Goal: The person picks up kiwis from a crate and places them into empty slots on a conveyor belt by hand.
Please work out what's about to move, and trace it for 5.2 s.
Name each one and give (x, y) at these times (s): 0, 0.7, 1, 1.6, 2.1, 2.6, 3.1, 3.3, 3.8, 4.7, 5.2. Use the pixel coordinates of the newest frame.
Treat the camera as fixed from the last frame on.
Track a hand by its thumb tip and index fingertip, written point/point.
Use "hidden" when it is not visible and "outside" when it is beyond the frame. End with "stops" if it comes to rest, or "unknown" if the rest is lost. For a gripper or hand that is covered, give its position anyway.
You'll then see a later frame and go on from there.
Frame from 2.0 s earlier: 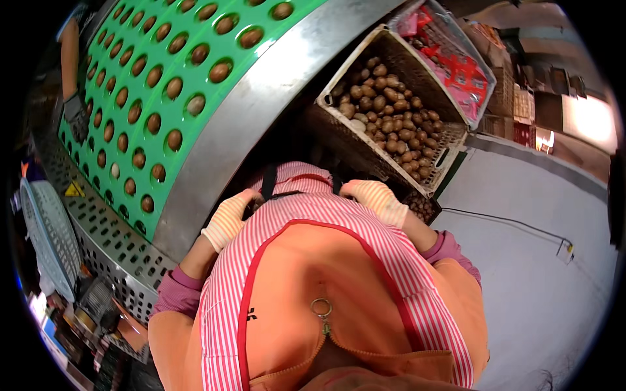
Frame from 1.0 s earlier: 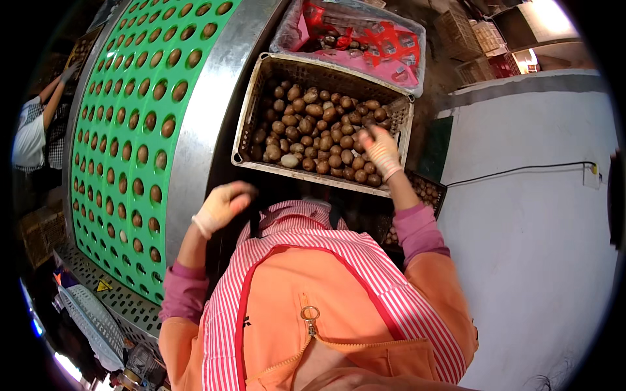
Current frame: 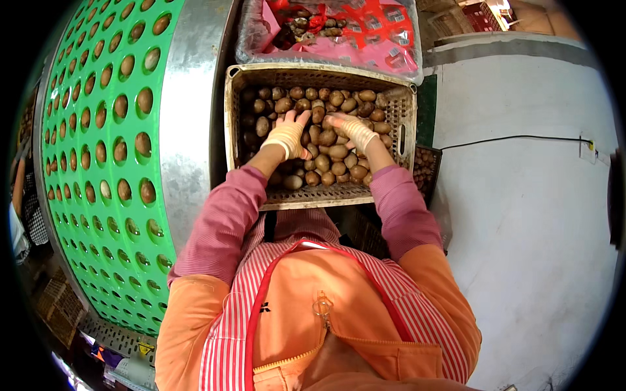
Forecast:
handful of brown kiwis: (321, 133) (325, 148) (335, 129) (157, 218) (139, 232) hidden hidden hidden hidden hidden hidden
left hand: (306, 157)/(307, 111) (337, 166)/(316, 132) (345, 144)/(319, 104) (167, 222)/(138, 204) (138, 247)/(128, 232) (111, 218)/(100, 213) (120, 231)/(107, 221) (132, 198)/(115, 189) (162, 198)/(149, 189) (156, 265)/(143, 257) (296, 194)/(278, 152)
right hand: (325, 118)/(332, 113) (326, 136)/(321, 141) (334, 108)/(321, 106) (136, 223)/(133, 211) (109, 192)/(113, 180) (101, 203)/(97, 191) (116, 196)/(108, 186) (141, 186)/(134, 174) (220, 169)/(217, 157) (321, 139)/(325, 124) (344, 166)/(352, 126)

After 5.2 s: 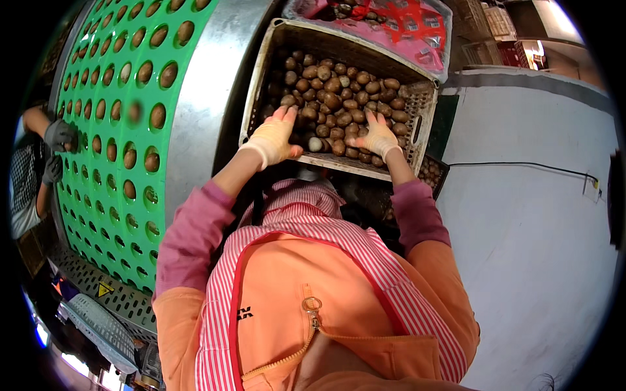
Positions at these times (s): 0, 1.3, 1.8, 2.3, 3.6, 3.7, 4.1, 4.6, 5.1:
handful of brown kiwis: (331, 135) (337, 128) (335, 115) (294, 101) hidden hidden hidden hidden hidden
left hand: (297, 151)/(292, 108) (331, 150)/(320, 101) (341, 134)/(330, 95) (312, 122)/(294, 69) (103, 211)/(99, 203) (106, 202)/(101, 198) (167, 196)/(159, 193) (149, 236)/(137, 240) (146, 245)/(134, 230)
right hand: (350, 144)/(368, 110) (349, 109)/(344, 112) (343, 99)/(332, 107) (307, 70)/(292, 77) (100, 180)/(94, 167) (109, 180)/(99, 172) (115, 164)/(110, 154) (176, 140)/(164, 136) (177, 141)/(169, 136)

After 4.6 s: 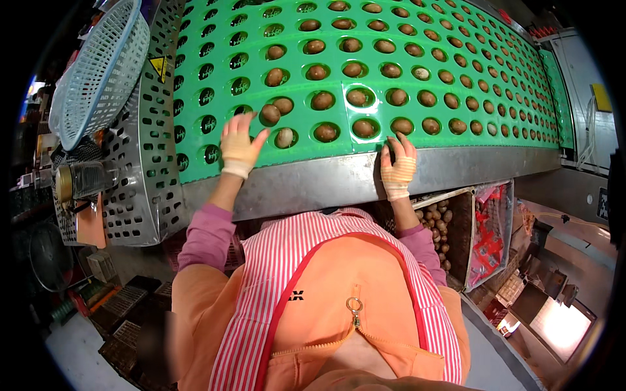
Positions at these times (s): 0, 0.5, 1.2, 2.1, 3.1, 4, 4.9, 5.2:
handful of brown kiwis: hidden hidden hidden hidden (418, 230) (418, 224) (409, 241) (404, 244)
left hand: (265, 130)/(253, 113) (239, 121)/(252, 101) (265, 61)/(277, 48) (286, 141)/(287, 129) (417, 209)/(446, 202) (402, 221)/(423, 206) (396, 245)/(418, 227) (385, 245)/(410, 228)
right hand: (386, 149)/(390, 139) (381, 147)/(386, 140) (381, 149)/(384, 143) (379, 149)/(384, 143) (418, 249)/(435, 246) (424, 223)/(428, 220) (422, 234)/(419, 233) (417, 241)/(411, 234)

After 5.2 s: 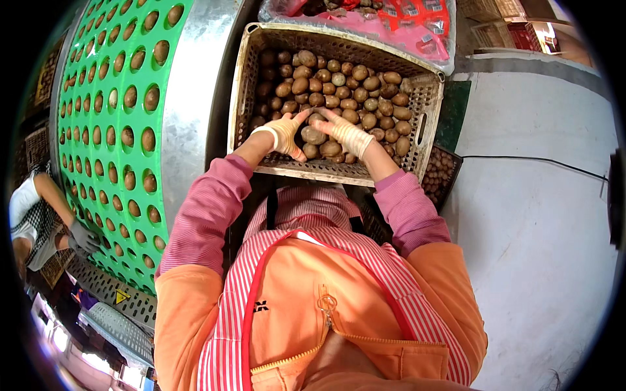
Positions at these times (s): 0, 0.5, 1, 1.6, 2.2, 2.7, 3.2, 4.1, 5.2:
handful of brown kiwis: (316, 135) (309, 133) (319, 99) (147, 260) (134, 270) hidden hidden hidden hidden
left hand: (300, 164)/(305, 112) (310, 154)/(298, 111) (328, 126)/(305, 80) (164, 258)/(137, 248) (151, 265)/(142, 271) (158, 268)/(148, 268) (168, 277)/(161, 273) (151, 263)/(143, 267) (177, 276)/(171, 277)
right hand: (307, 125)/(316, 111) (311, 111)/(303, 118) (322, 74)/(300, 90) (129, 249)/(145, 252) (119, 268)/(118, 255) (133, 248)/(127, 245) (148, 262)/(142, 268) (119, 275)/(117, 268) (158, 286)/(152, 283)

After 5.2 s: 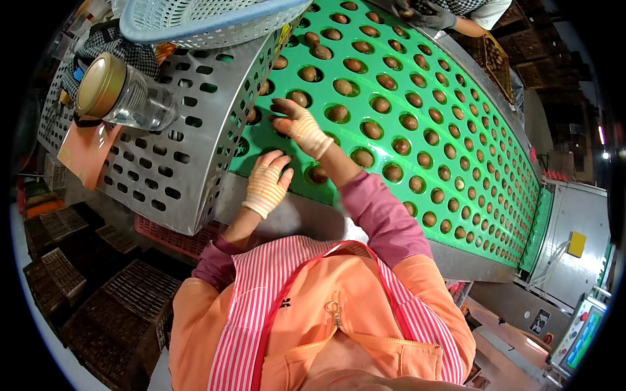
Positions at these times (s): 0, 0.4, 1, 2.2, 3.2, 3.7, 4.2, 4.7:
left hand: (289, 171)/(288, 158) (330, 129)/(333, 115) (302, 44)/(298, 35) (287, 222)/(305, 215) (258, 252)/(291, 245) (258, 249)/(293, 238) (266, 255)/(301, 239) (269, 261)/(303, 251)
right hand: (277, 124)/(274, 103) (392, 201)/(404, 191) (371, 225)/(385, 219) (281, 287)/(294, 293) (276, 258)/(290, 262) (282, 250)/(296, 257) (290, 256)/(293, 252) (291, 260)/(291, 253)

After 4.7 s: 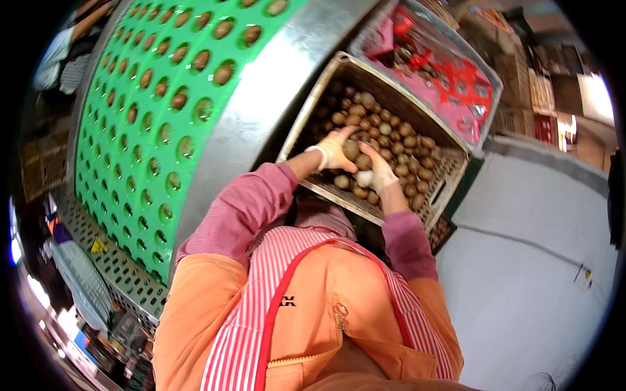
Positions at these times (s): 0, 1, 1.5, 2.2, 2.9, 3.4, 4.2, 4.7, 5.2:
handful of brown kiwis: (358, 158) (147, 188) (130, 152) hidden hidden hidden hidden hidden hidden
left hand: (354, 173)/(355, 127) (157, 184)/(148, 172) (152, 155)/(143, 142) (143, 130)/(140, 117) (163, 192)/(152, 182) (178, 194)/(167, 180) (134, 139)/(130, 129) (200, 155)/(194, 142) (171, 77)/(158, 83)
right hand: (362, 144)/(354, 144) (149, 173)/(156, 159) (131, 110)/(140, 99) (216, 115)/(209, 95) (226, 121)/(218, 111) (225, 119)/(220, 110) (220, 122)/(204, 112) (226, 118)/(218, 103) (411, 148)/(419, 142)

